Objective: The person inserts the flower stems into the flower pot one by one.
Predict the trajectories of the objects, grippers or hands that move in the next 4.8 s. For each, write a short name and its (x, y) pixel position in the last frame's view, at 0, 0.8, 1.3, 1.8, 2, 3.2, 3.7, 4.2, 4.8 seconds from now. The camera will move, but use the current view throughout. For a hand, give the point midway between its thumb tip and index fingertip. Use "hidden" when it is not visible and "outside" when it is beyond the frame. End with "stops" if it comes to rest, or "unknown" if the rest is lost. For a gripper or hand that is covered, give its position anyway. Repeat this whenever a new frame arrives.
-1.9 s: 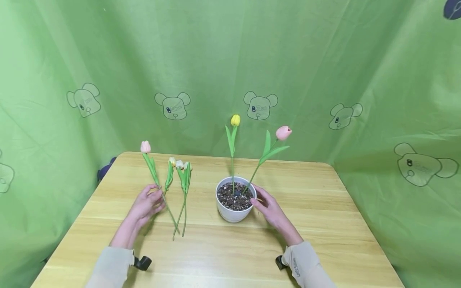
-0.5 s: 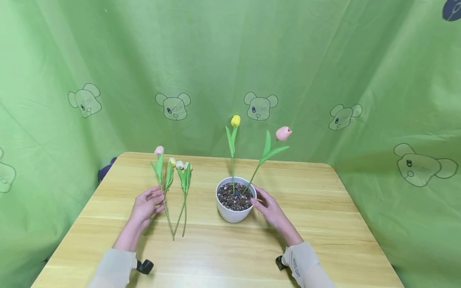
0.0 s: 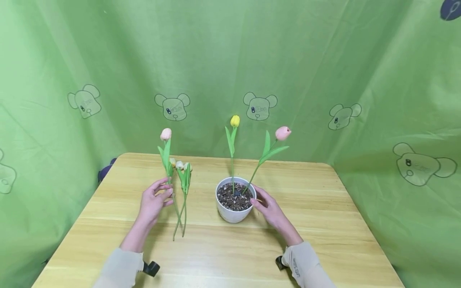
pale pink tulip: (169, 178) (192, 155) (202, 148) (210, 153) (214, 154) (223, 162) (223, 164) (219, 161) (218, 160)
left hand: (183, 183) (207, 166) (218, 160) (225, 163) (227, 165) (234, 173) stops

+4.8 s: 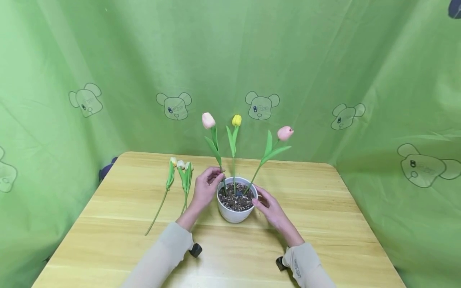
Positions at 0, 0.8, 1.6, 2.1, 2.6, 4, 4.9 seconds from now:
pale pink tulip: (219, 160) (217, 162) (218, 164) (217, 162) (209, 165) stops
left hand: (235, 173) (234, 176) (236, 178) (235, 176) (232, 178) (173, 193) (175, 201)

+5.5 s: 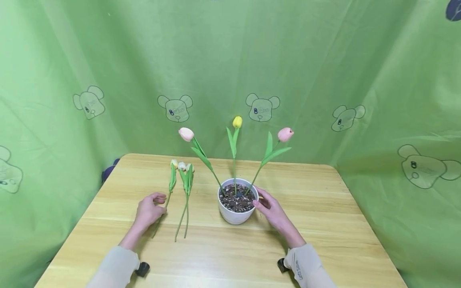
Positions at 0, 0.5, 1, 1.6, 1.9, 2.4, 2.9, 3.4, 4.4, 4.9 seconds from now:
cream tulip with orange base: (170, 193) (169, 193) (168, 189) (163, 177) (163, 168) (179, 158) (219, 155) (240, 159) (247, 164) (249, 167)
left hand: (178, 203) (178, 202) (179, 201) (177, 193) (179, 186) (194, 180) (233, 177) (251, 176) (254, 181) (254, 185)

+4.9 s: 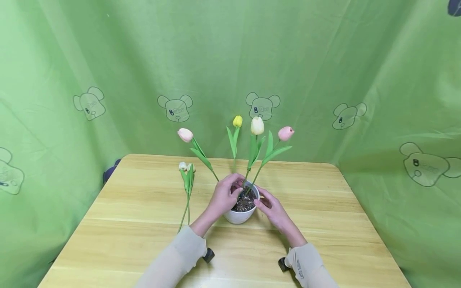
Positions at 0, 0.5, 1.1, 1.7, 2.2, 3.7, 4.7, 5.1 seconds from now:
cream tulip with orange base: (249, 167) (249, 165) (243, 163) (240, 163) (239, 160) (260, 169) stops
left hand: (255, 184) (256, 183) (253, 179) (251, 178) (254, 176) (265, 186) stops

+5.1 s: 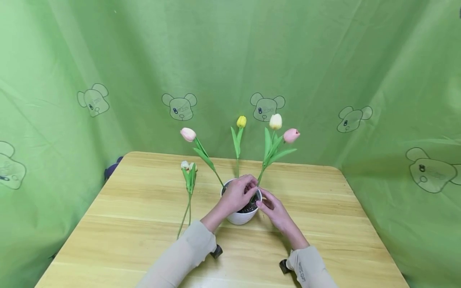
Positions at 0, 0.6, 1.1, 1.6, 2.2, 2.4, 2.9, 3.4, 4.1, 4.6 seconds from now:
cream tulip with orange base: (264, 167) (260, 164) (261, 163) (255, 175) (255, 175) (255, 175) (254, 176) (257, 176) (258, 163) (253, 151)
left hand: (268, 186) (267, 185) (265, 184) (257, 180) (265, 179) (265, 180) (265, 184) (264, 186) (262, 185) (261, 183)

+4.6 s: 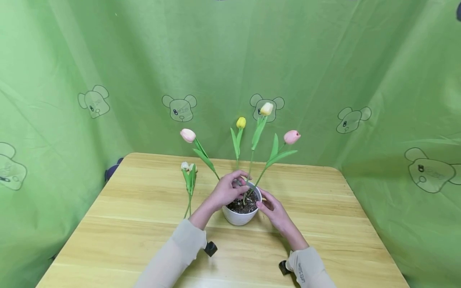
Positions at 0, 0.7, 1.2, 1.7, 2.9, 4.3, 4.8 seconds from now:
cream tulip with orange base: (253, 152) (250, 157) (251, 161) (253, 167) (270, 180) (272, 174) (272, 174)
left hand: (261, 183) (257, 181) (261, 182) (266, 186) (268, 197) (271, 193) (264, 185)

